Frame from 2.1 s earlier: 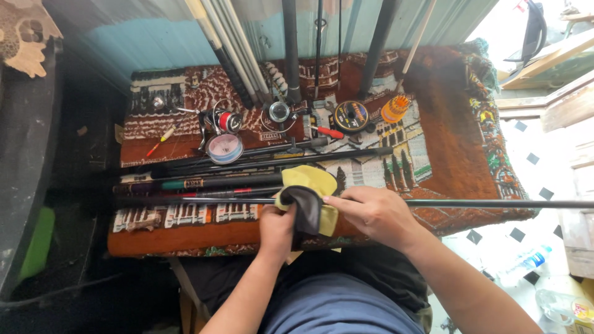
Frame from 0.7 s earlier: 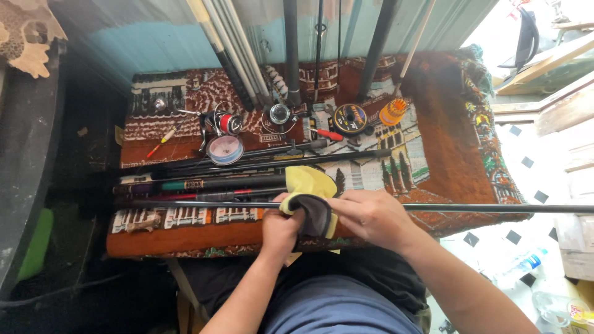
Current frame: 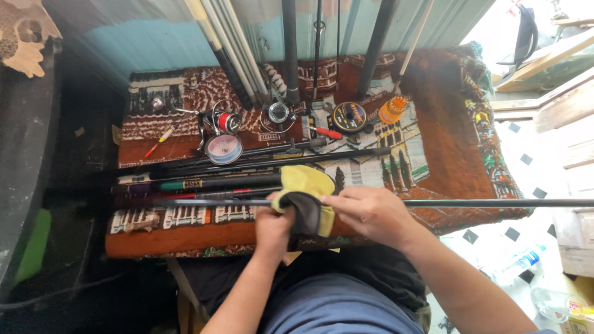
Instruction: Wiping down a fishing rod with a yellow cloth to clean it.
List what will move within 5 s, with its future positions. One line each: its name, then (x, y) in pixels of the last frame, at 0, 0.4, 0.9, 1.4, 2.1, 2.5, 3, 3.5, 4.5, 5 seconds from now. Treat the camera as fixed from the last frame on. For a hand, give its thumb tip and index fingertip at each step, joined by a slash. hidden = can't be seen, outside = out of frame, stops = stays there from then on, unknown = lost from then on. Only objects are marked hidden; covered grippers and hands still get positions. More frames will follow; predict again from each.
yellow and grey cloth: (305, 199) (308, 202) (299, 197) (297, 200) (308, 202) (309, 204) (311, 203) (310, 205) (297, 204) (287, 198)
long black telescopic fishing rod: (390, 202) (393, 204) (390, 197) (393, 202) (417, 203) (427, 204) (425, 203) (423, 206) (416, 202) (409, 203)
left hand: (298, 205)/(296, 197) (302, 208)/(298, 200) (286, 208)/(285, 201) (283, 209)/(282, 203) (302, 209)/(297, 199) (303, 211)/(301, 201) (303, 212)/(301, 203) (306, 212)/(304, 205) (289, 201)/(285, 192) (274, 189)/(274, 183)
right hand: (336, 211)/(327, 202) (334, 213)/(321, 206) (337, 207)/(324, 196) (335, 209)/(325, 200) (331, 217)/(323, 206) (329, 217)/(322, 211) (329, 217)/(324, 213) (324, 220)/(331, 216) (335, 207)/(329, 200) (339, 206)/(327, 198)

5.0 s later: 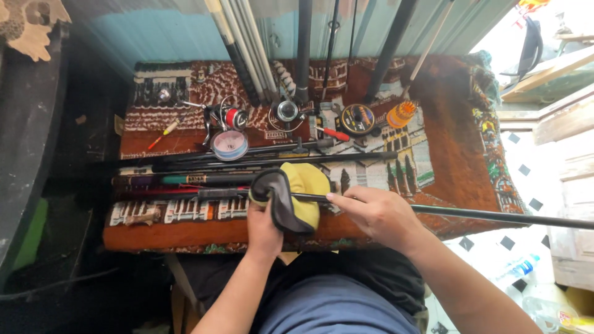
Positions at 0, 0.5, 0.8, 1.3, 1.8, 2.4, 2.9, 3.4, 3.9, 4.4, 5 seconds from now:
yellow and grey cloth: (291, 197) (287, 194) (302, 195) (280, 193) (290, 196) (287, 198) (299, 203) (298, 204) (298, 204) (315, 201) (310, 93)
long black telescopic fishing rod: (416, 208) (400, 206) (395, 205) (391, 203) (392, 205) (390, 210) (377, 214) (378, 217) (375, 211) (366, 199) (343, 83)
left hand: (279, 188)/(278, 181) (271, 185)/(270, 178) (290, 201)/(287, 193) (262, 190)/(262, 180) (280, 199)/(279, 189) (275, 193)/(274, 184) (292, 204)/(290, 200) (292, 207)/(293, 205) (294, 205)/(294, 198) (316, 208)/(311, 195) (314, 99)/(309, 80)
right hand: (345, 207)/(333, 199) (346, 208)/(336, 197) (345, 209)/(331, 199) (348, 207)/(338, 196) (347, 209)/(337, 197) (346, 213)/(338, 199) (341, 220)/(331, 204) (342, 222)/(335, 205) (346, 216)/(343, 202) (331, 207)/(330, 200) (329, 90)/(331, 79)

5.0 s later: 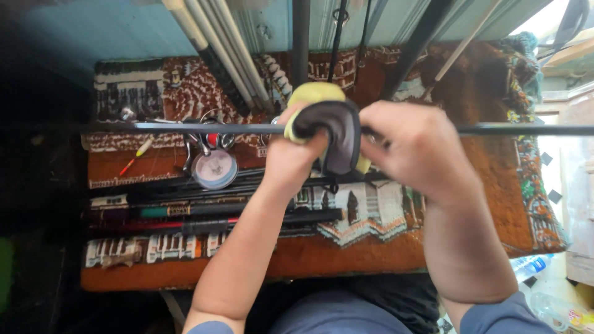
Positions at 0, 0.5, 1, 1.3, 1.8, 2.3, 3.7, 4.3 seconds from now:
yellow and grey cloth: (327, 127) (329, 103) (330, 96) (333, 91) (329, 96) (319, 99) (313, 101) (322, 102)
long black telescopic fishing rod: (371, 129) (358, 101) (358, 92) (359, 81) (358, 76) (353, 77) (348, 82) (364, 79)
left hand: (330, 133)/(326, 112) (325, 117)/(323, 97) (331, 110)/(325, 92) (336, 100)/(324, 94) (330, 111)/(322, 95) (311, 109)/(307, 91) (312, 107)/(305, 97) (322, 113)/(311, 95)
right hand: (353, 136)/(356, 123) (351, 108)/(352, 107) (352, 100)/(350, 90) (356, 91)/(354, 81) (348, 86)/(351, 83) (356, 86)/(355, 75) (351, 93)/(353, 79) (344, 91)/(340, 84)

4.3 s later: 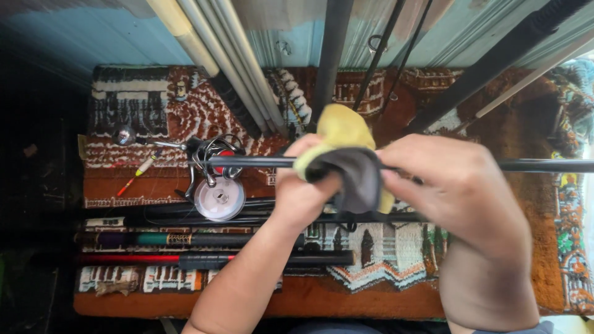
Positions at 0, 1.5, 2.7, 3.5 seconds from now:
yellow and grey cloth: (343, 160) (349, 167) (363, 166) (366, 185)
long black telescopic fishing rod: (404, 164) (437, 169) (452, 170) (481, 184)
left hand: (342, 172)/(330, 150) (334, 160)/(346, 157) (360, 169)/(355, 151) (371, 192)/(369, 153)
right hand: (375, 176)/(370, 163) (378, 173)/(384, 157) (368, 183)/(370, 157) (372, 180)/(377, 180)

